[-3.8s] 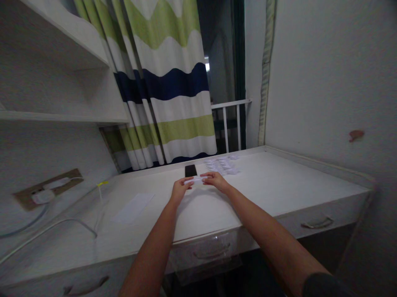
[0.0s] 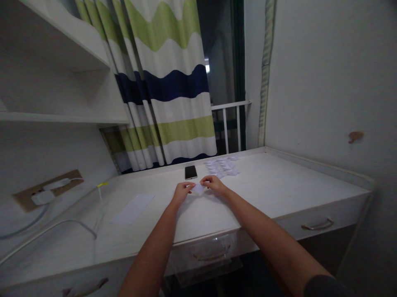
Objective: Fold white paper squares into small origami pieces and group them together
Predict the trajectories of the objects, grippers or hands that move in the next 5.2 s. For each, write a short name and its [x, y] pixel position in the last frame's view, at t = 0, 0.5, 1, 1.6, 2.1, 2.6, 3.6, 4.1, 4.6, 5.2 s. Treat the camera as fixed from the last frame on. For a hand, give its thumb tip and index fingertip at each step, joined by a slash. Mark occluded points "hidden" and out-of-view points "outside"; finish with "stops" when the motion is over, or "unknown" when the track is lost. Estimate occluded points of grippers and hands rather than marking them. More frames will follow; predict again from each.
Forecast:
right hand: [201, 184]/[200, 185] [203, 180]/[202, 181] [202, 181]/[201, 182] [202, 183]/[202, 185] [202, 178]/[202, 182] [201, 179]/[204, 177] [197, 184]/[199, 183] stops

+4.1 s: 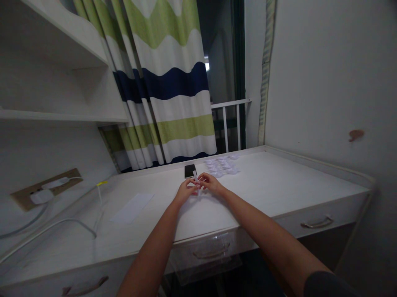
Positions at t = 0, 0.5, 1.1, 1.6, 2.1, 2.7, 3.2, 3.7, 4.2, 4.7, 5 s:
white folded origami paper: [197, 182] [197, 182] [196, 183] [194, 183] [194, 186] [198, 190] [200, 188] [199, 188] [199, 183] stops
left hand: [200, 185]/[196, 185] [199, 184]/[194, 185] [192, 187]/[194, 178] [190, 182]/[193, 179] [195, 182]/[190, 178] [201, 188]/[196, 182] [199, 184]/[198, 184] [198, 184]/[199, 186] [196, 182]/[196, 185] [197, 184]/[197, 180] [198, 186]/[198, 178]
right hand: [197, 182]/[198, 181] [197, 182]/[198, 180] [199, 181]/[197, 179] [198, 182]/[196, 181] [200, 185]/[195, 184] [197, 183]/[197, 184] [198, 180]/[199, 182] [200, 179]/[200, 181] [202, 176]/[202, 179] stops

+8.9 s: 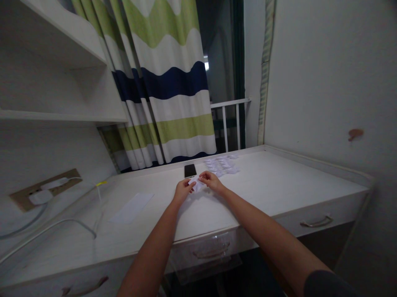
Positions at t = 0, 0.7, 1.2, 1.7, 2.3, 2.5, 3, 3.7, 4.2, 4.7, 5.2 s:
left hand: [197, 182]/[195, 184] [197, 185]/[197, 182] [197, 186]/[196, 181] [197, 186]/[197, 181] [196, 185]/[192, 175] [195, 184]/[192, 176] [189, 179]/[190, 178] [195, 183]/[193, 180] [196, 183]/[193, 179] [195, 182]/[193, 177] [196, 182]/[194, 175]
right hand: [198, 178]/[200, 178] [198, 185]/[201, 179] [198, 186]/[198, 180] [198, 186]/[198, 181] [199, 182]/[201, 177] [199, 180]/[202, 178] [201, 184]/[200, 180] [197, 188]/[199, 183] [198, 182]/[200, 178] stops

